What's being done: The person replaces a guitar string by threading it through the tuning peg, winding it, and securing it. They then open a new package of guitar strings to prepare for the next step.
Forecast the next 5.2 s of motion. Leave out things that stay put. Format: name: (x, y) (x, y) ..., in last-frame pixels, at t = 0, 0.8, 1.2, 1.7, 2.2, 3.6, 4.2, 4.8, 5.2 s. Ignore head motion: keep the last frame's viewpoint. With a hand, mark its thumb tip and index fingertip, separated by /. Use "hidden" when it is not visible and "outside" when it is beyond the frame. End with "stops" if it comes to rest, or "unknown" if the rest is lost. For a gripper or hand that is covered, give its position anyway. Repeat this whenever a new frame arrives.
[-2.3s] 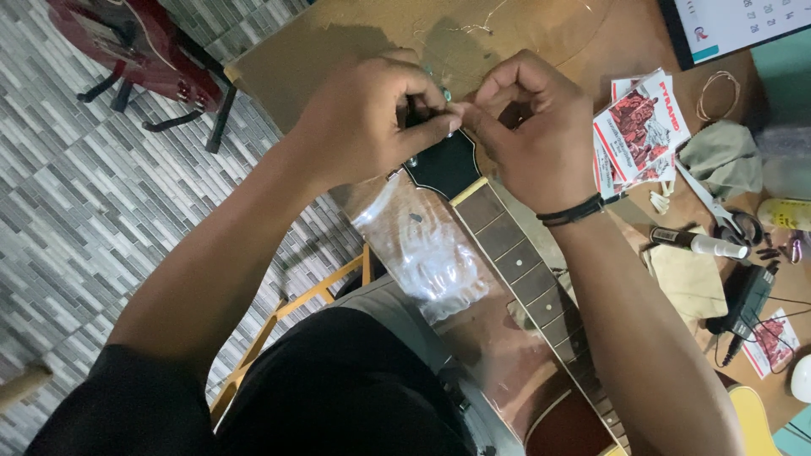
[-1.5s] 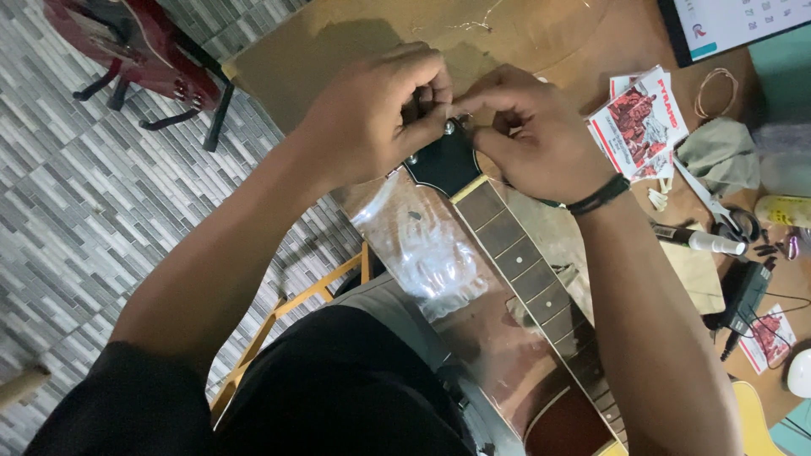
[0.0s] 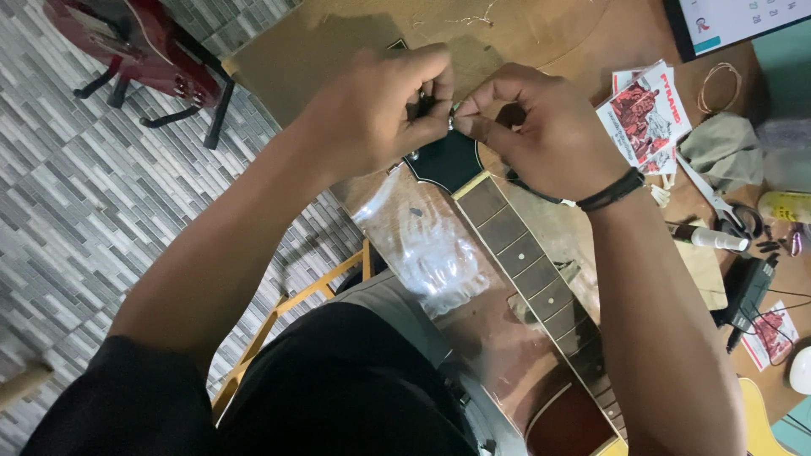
thin guitar string: (454, 120) (464, 101) (470, 108) (486, 103) (489, 96) (478, 123) (474, 129) (450, 128) (438, 132)
left hand: (450, 116)/(434, 110) (465, 111)/(443, 67) (454, 122)/(450, 93) (469, 120)/(470, 101) (471, 117)/(466, 112) (468, 130)/(466, 128) (459, 137)/(457, 130) (448, 142)/(438, 139) (431, 143)/(413, 149)
right hand: (463, 120)/(465, 118) (468, 92)/(475, 101) (479, 104)/(496, 118) (497, 101)/(510, 104) (498, 90)/(506, 107) (499, 134)/(478, 132) (479, 122)/(485, 125) (459, 127)/(458, 128) (448, 129)/(450, 130)

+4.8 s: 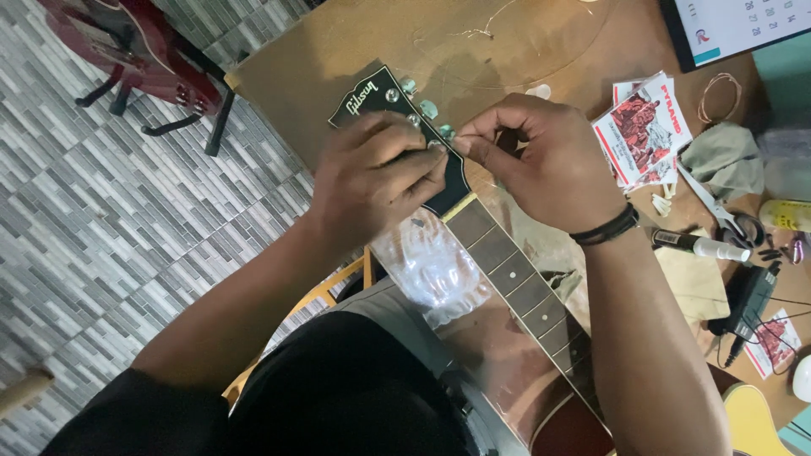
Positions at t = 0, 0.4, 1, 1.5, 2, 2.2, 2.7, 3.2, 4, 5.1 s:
thin guitar string: (451, 142) (439, 146) (448, 135) (457, 147) (456, 142) (456, 150) (444, 144) (437, 137) (451, 139) (433, 137)
left hand: (449, 156)/(439, 153) (432, 156)/(414, 162) (437, 134)/(436, 135) (435, 143)/(439, 131) (438, 146)/(441, 125) (448, 154)/(452, 139) (439, 152)/(426, 156) (428, 148)/(422, 143) (431, 142)/(440, 133) (431, 159)/(419, 146)
right hand: (460, 141)/(459, 141) (450, 143)/(451, 144) (458, 135)/(458, 135) (472, 154)/(481, 166) (465, 149)/(469, 145) (465, 155)/(466, 157) (456, 144)/(453, 144) (446, 134)/(445, 135) (472, 155)/(461, 152) (450, 144)/(441, 142)

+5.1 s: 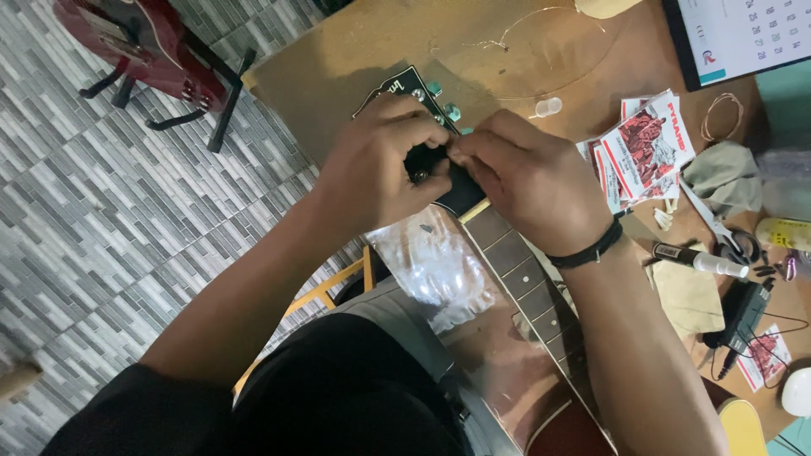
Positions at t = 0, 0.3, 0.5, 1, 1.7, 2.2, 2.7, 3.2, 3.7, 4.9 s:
thin guitar string: (450, 146) (465, 138) (465, 140) (462, 137) (487, 162) (482, 162) (472, 153) (465, 154) (465, 152) (458, 147)
left hand: (446, 167)/(435, 154) (455, 157)/(452, 145) (458, 153)/(452, 151) (458, 150)/(455, 140) (455, 149)/(467, 157) (475, 180)/(465, 160) (460, 159)/(452, 156) (454, 161)/(443, 162) (451, 151)/(436, 157) (450, 158)/(447, 142)
right hand: (466, 153)/(457, 151) (476, 136)/(480, 142) (472, 136)/(474, 142) (468, 130)/(473, 137) (502, 174)/(492, 170) (488, 167)/(489, 165) (477, 155)/(490, 146) (472, 159)/(489, 141) (474, 154)/(497, 136) (465, 148)/(499, 132)

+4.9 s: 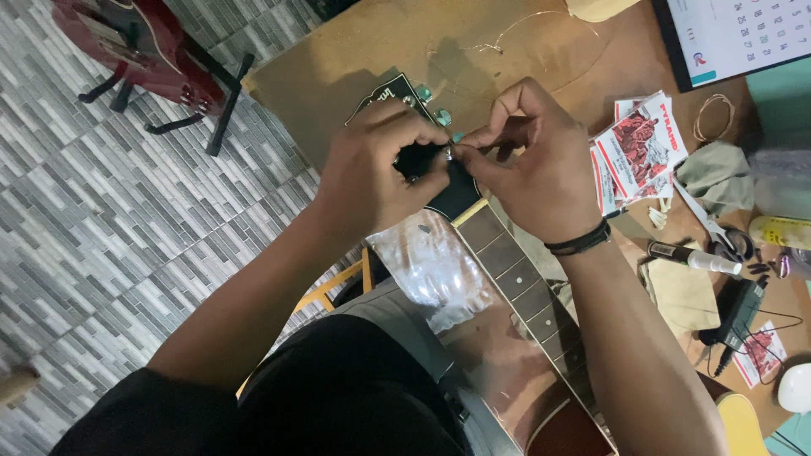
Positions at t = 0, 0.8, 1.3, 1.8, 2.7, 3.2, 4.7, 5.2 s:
thin guitar string: (454, 149) (464, 147) (493, 182) (500, 197) (504, 217) (506, 219) hidden hidden
pale green tuning key: (457, 137) (457, 137) (457, 137) (457, 137) (457, 137) (457, 137) (473, 131) (476, 133)
left hand: (446, 160)/(443, 145) (457, 152)/(460, 142) (444, 151)/(467, 147) (434, 160)/(468, 142) (474, 193)/(446, 197) (455, 236)/(467, 160) (438, 201)/(464, 148) (440, 200)/(469, 146)
right hand: (461, 150)/(494, 134) (473, 146)/(511, 121) (509, 185)/(544, 167) (519, 208)/(545, 194) (529, 246)/(511, 225) (532, 254)/(517, 231) (474, 131)/(474, 132) (484, 144)/(473, 123)

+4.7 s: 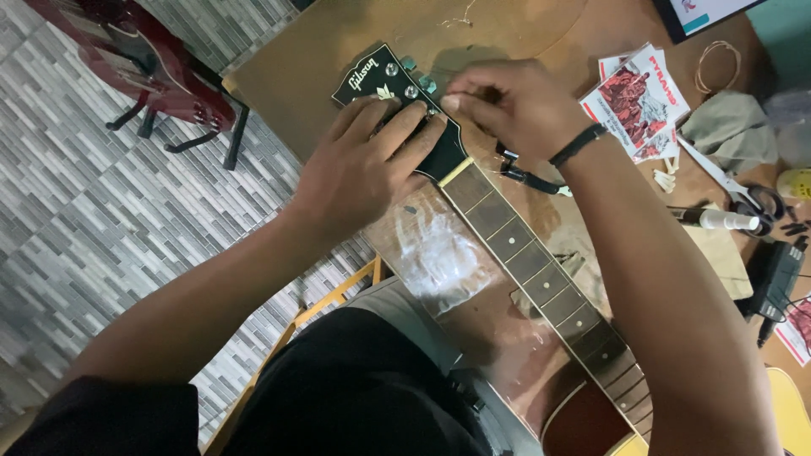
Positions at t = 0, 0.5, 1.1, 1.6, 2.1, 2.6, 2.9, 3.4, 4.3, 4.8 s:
left hand: (421, 178)/(438, 119) (423, 177)/(441, 116) (426, 176)/(442, 116) (426, 180)/(442, 117) (429, 177)/(444, 118) (429, 175)/(445, 116) (428, 173)/(445, 116) (428, 172)/(444, 114) (431, 169)/(446, 114) (428, 154)/(445, 114)
right hand: (447, 102)/(448, 104) (459, 114)/(445, 94) (438, 80)/(473, 123) (443, 96)/(485, 112) (460, 111)/(452, 94) (462, 106)/(456, 111) (457, 109)/(451, 103) (457, 106)/(451, 97) (456, 105)/(444, 93) (441, 83)/(483, 126)

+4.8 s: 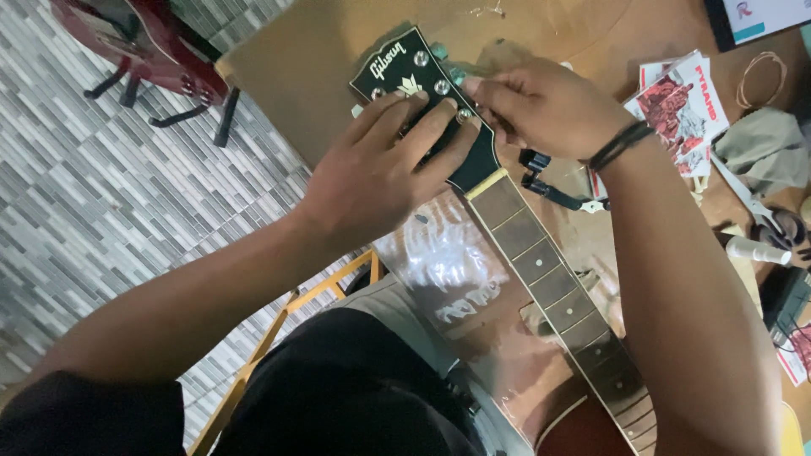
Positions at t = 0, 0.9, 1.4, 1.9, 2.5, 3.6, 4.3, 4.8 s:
right hand: (465, 84)/(508, 136) (475, 101)/(475, 108) (467, 84)/(514, 124) (480, 108)/(477, 109) (489, 80)/(500, 107) (488, 106)/(487, 103) (482, 82)/(499, 114) (484, 97)/(488, 112)

